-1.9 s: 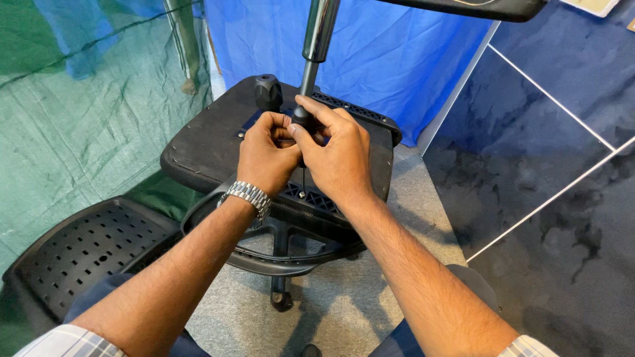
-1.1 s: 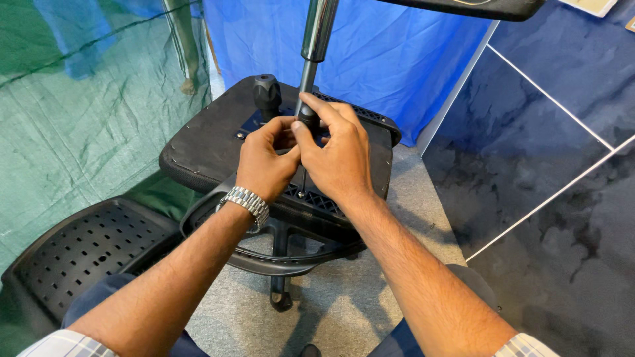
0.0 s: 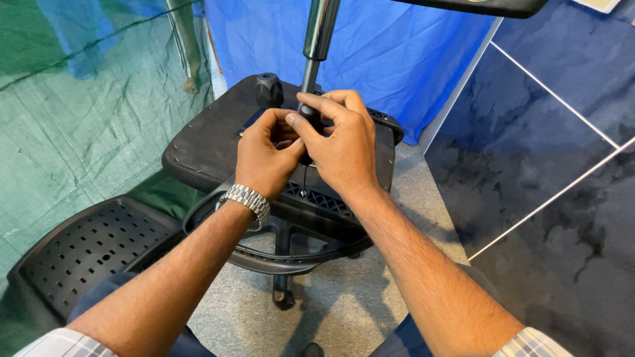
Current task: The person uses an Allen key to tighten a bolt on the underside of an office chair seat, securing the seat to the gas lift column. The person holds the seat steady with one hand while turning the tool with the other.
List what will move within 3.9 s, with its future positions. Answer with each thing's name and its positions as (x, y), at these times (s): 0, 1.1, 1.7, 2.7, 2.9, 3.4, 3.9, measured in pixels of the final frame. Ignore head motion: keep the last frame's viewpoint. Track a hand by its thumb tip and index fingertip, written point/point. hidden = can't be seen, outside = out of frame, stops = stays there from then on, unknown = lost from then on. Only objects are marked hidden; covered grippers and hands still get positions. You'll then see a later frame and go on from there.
right hand: (294, 118)/(301, 93) (296, 122)/(307, 94) (301, 120)/(302, 94) (306, 116)/(311, 90) stops

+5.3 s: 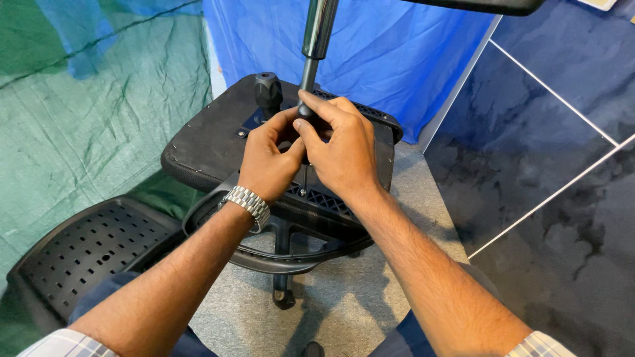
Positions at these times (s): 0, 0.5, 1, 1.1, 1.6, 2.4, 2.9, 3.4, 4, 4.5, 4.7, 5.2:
black-handled screwdriver: (306, 146) (307, 146) (307, 147) (310, 148) (311, 151) (313, 151) (312, 151) (311, 152) (317, 146) (330, 147) stops
left hand: (308, 132)/(308, 111) (307, 132)/(305, 113) (309, 129)/(301, 117) (310, 133)/(301, 119) (313, 132)/(303, 115) (315, 133)/(313, 114) (312, 139)/(312, 121) (312, 141)/(307, 126) (316, 140)/(314, 124) (292, 194)/(300, 186) (298, 197)/(301, 194) (299, 196)/(300, 193)
right hand: (297, 123)/(301, 91) (296, 124)/(305, 93) (301, 121)/(304, 92) (302, 120)/(305, 92) (303, 122)/(307, 96) (314, 118)/(311, 92) (315, 125)/(311, 99) (308, 139)/(315, 92) (312, 125)/(325, 81) (326, 133)/(335, 95) stops

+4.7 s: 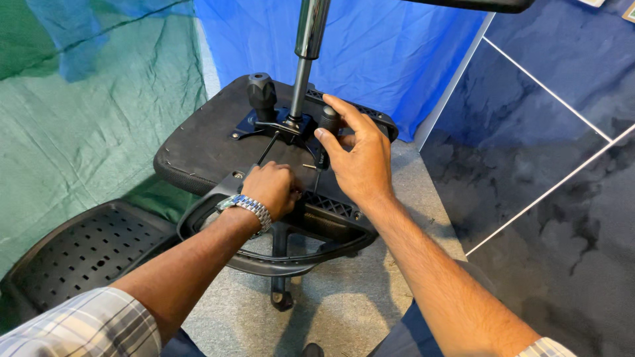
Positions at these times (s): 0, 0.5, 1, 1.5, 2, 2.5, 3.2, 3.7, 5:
black-handled screwdriver: (323, 147) (326, 149) (326, 143) (318, 145) (318, 151) (314, 151) stops
left hand: (293, 196)/(297, 193) (295, 195)/(296, 193) (302, 193)/(304, 180) (305, 178)/(311, 172) (318, 162)/(318, 144) (308, 153)/(315, 143) (316, 144)/(318, 122) (312, 138)/(308, 119) (309, 136)/(308, 115)
right hand: (318, 135)/(326, 97) (321, 132)/(329, 94) (321, 126)/(332, 89) (316, 129)/(326, 90) (311, 120)/(323, 101) (308, 127)/(321, 96) (307, 121)/(312, 91) (310, 115)/(316, 85) (306, 119)/(309, 95)

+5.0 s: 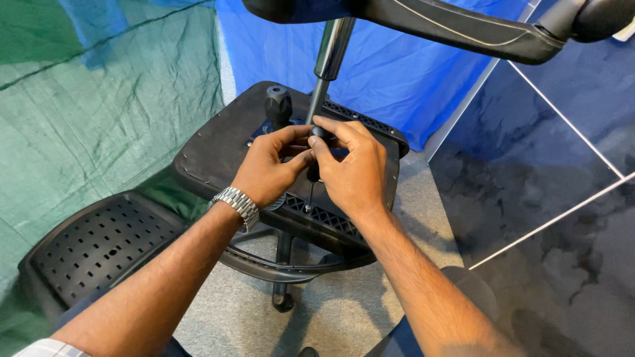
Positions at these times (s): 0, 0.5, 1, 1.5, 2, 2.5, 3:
left hand: (314, 153)/(315, 131) (316, 153)/(318, 137) (316, 153)/(319, 136) (317, 158)/(319, 135) (309, 165)/(319, 140) (320, 166)/(319, 155) (319, 169)/(316, 163)
right hand: (313, 139)/(316, 116) (313, 142)/(320, 119) (308, 142)/(321, 121) (314, 151)/(318, 127) (318, 136)/(329, 105) (320, 141)/(329, 113) (320, 148)/(325, 113)

